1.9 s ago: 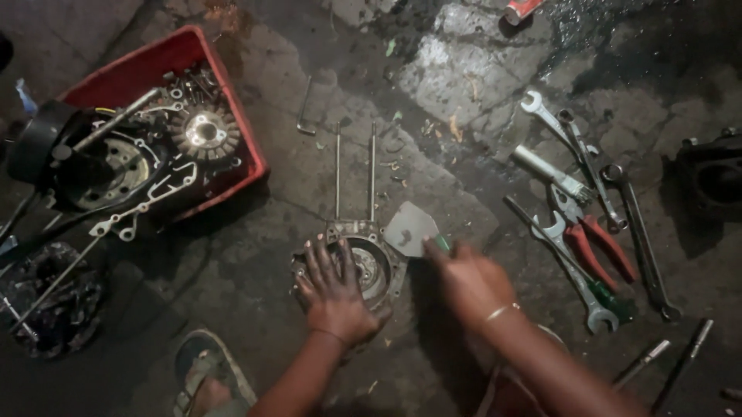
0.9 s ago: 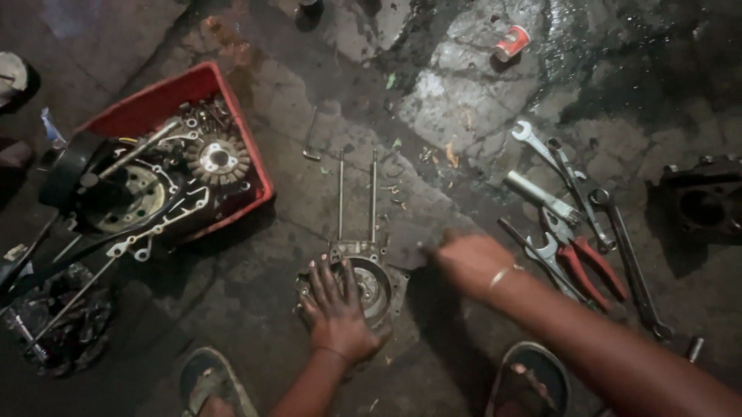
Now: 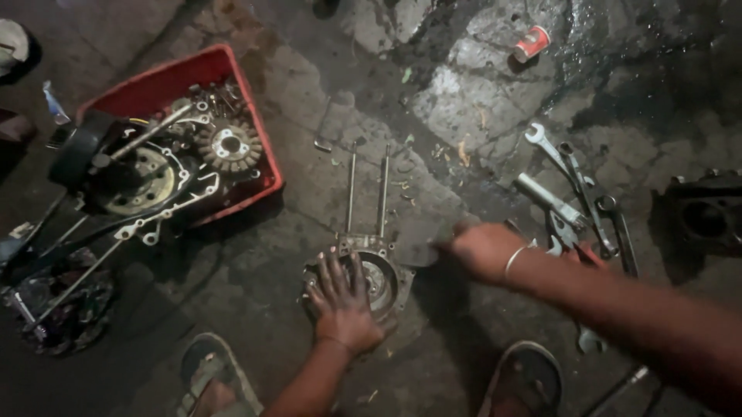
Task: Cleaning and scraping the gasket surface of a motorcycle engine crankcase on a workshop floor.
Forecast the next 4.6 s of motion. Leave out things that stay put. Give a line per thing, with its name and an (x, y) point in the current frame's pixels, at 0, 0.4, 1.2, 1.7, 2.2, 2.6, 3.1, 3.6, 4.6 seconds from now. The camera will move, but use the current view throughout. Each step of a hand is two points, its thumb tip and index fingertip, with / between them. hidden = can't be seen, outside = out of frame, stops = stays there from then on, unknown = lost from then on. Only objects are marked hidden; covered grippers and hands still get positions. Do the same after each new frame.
right hand: (461, 260)/(432, 247) (466, 259)/(432, 245) (464, 259)/(443, 241) (471, 230)/(430, 223) (455, 265)/(457, 231) (466, 270)/(457, 240) (440, 271)/(452, 264) (452, 271)/(455, 250) (445, 270)/(451, 258)

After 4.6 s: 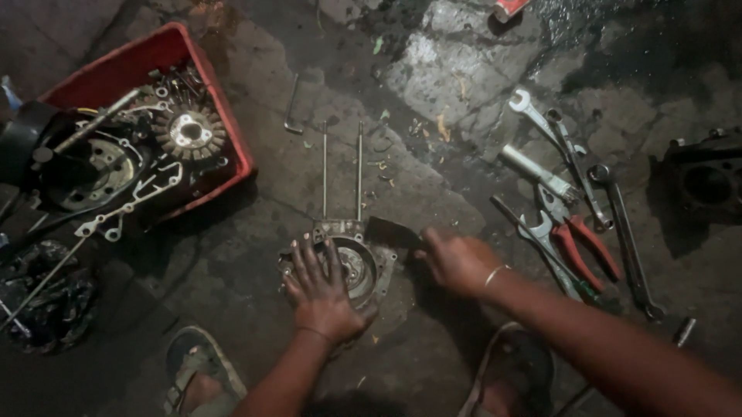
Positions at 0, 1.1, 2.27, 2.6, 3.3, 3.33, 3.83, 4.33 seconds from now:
green-handled metal scraper: (413, 241) (454, 154) (389, 211) (389, 208) (392, 208) (392, 209) (487, 194) hidden
engine crankcase with two long studs: (340, 265) (340, 265) (340, 265) (340, 265) (340, 265) (340, 265) (337, 256) (360, 245)
left hand: (379, 303)/(323, 238) (377, 306)/(320, 240) (377, 305)/(320, 240) (379, 304)/(320, 240) (376, 304)/(321, 238) (376, 305)/(321, 238) (375, 295)/(305, 255) (375, 303)/(325, 265)
right hand: (423, 256)/(430, 243) (451, 181)/(467, 161) (397, 216)/(413, 194) (397, 217)/(412, 197) (398, 217)/(411, 196) (398, 218)/(411, 197) (492, 225)/(517, 182) unknown

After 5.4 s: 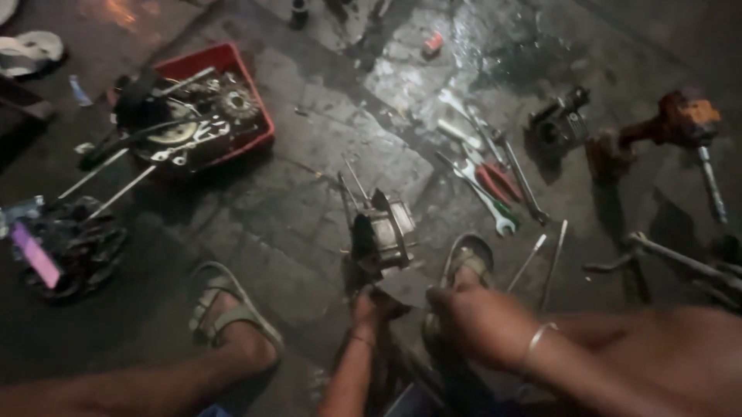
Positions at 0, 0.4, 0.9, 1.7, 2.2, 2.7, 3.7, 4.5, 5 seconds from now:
green-handled metal scraper: (422, 292) (421, 297) (418, 296) (415, 299) (404, 283) (414, 300) (419, 288) (410, 269) (417, 306)
engine crankcase with two long studs: (384, 235) (391, 246) (399, 244) (397, 245) (395, 240) (401, 250) (400, 242) (402, 247) (399, 250)
right hand: (450, 321)/(434, 295) (441, 319)/(435, 307) (439, 319)/(431, 323) (425, 324)/(426, 317) (419, 309)/(422, 305) (426, 319)/(427, 312) (444, 312)/(435, 291) (431, 282)/(434, 281) (474, 353)/(472, 378)

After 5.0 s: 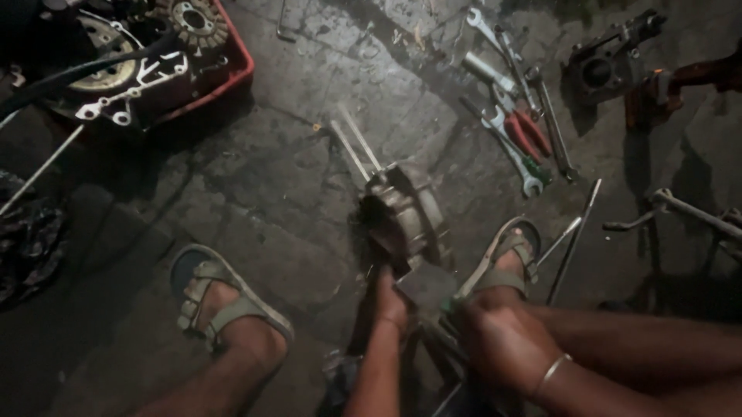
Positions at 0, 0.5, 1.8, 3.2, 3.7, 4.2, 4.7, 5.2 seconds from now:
green-handled metal scraper: (441, 300) (445, 296) (435, 286) (561, 281) (479, 302) (471, 302) (465, 301) (487, 309)
engine crankcase with two long studs: (403, 217) (401, 218) (390, 204) (373, 345) (326, 305) (359, 302) (370, 298) (373, 298)
left hand: (390, 274)/(400, 264) (407, 270)/(406, 262) (400, 260)/(392, 249) (371, 331)/(303, 358) (326, 300)/(240, 265) (393, 264)/(316, 234) (386, 270)/(324, 243) (382, 265)/(325, 242)
right hand: (512, 361)/(509, 386) (470, 327)/(457, 304) (461, 325)/(453, 300) (620, 312)/(579, 290) (528, 323)/(492, 293) (513, 341)/(482, 278) (522, 377)/(470, 303) (534, 343)/(488, 310)

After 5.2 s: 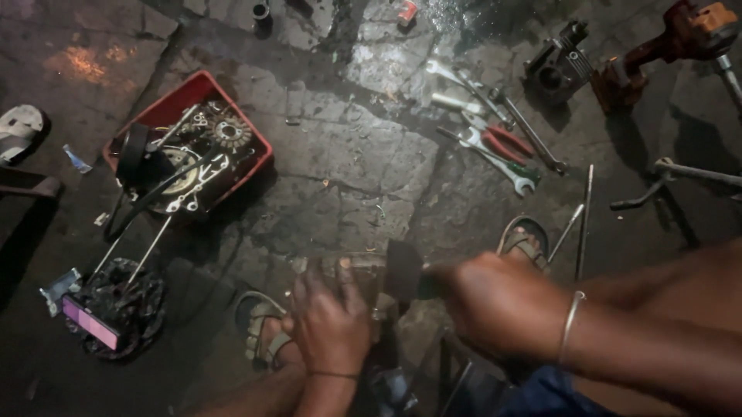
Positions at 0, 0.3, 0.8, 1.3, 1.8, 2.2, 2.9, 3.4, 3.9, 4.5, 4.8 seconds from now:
green-handled metal scraper: (417, 277) (403, 268) (408, 275) (389, 273) (401, 254) (392, 252) (378, 259) (379, 261) (384, 264) (374, 251) (369, 255)
engine crankcase with two long studs: (351, 287) (354, 284) (346, 282) (324, 291) (342, 274) (332, 268) (317, 275) (317, 272) (323, 279) (314, 271) (309, 270)
left hand: (347, 262)/(316, 256) (350, 261)/(316, 256) (324, 261)/(300, 259) (293, 253)/(286, 261) (322, 229)/(302, 233) (324, 231)/(302, 227) (292, 234)/(285, 231) (277, 229)/(275, 239) (277, 225)/(275, 235) stops
right hand: (449, 293)/(423, 280) (445, 317)/(444, 308) (456, 317)/(429, 290) (437, 298)/(424, 285) (452, 298)/(418, 265) (443, 292)/(444, 283) (433, 295)/(410, 271) (424, 302)/(390, 266) (421, 290)/(391, 262) (418, 280)/(388, 258) (412, 285)/(381, 264)

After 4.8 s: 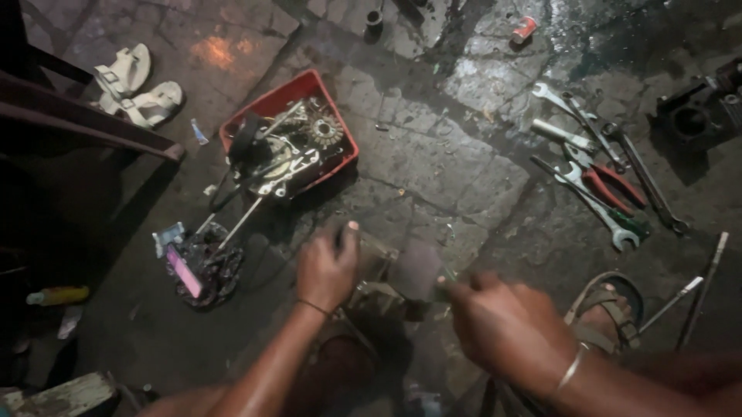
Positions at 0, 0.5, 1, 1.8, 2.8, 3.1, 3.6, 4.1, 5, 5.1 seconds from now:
green-handled metal scraper: (431, 278) (440, 259) (434, 267) (424, 265) (429, 259) stops
engine crankcase with two long studs: (373, 276) (371, 274) (371, 268) (359, 263) (372, 269) (373, 267) (374, 265) (371, 265) (363, 264) (359, 265)
left hand: (355, 224)/(350, 232) (347, 218)/(342, 226) (350, 218)/(347, 219) (329, 219)/(329, 223) (344, 218)/(341, 226) (350, 215)/(345, 218) (351, 212)/(348, 216) (348, 213)/(342, 219) (332, 210)/(329, 215) (330, 208)/(328, 215)
right hand: (467, 319)/(441, 290) (467, 299)/(450, 269) (468, 304)/(443, 275) (451, 295)/(443, 271) (467, 305)/(441, 274) (468, 302)/(439, 271) (464, 298)/(444, 274) (463, 296)/(443, 266) (461, 295)/(444, 264) (464, 290)/(445, 259)

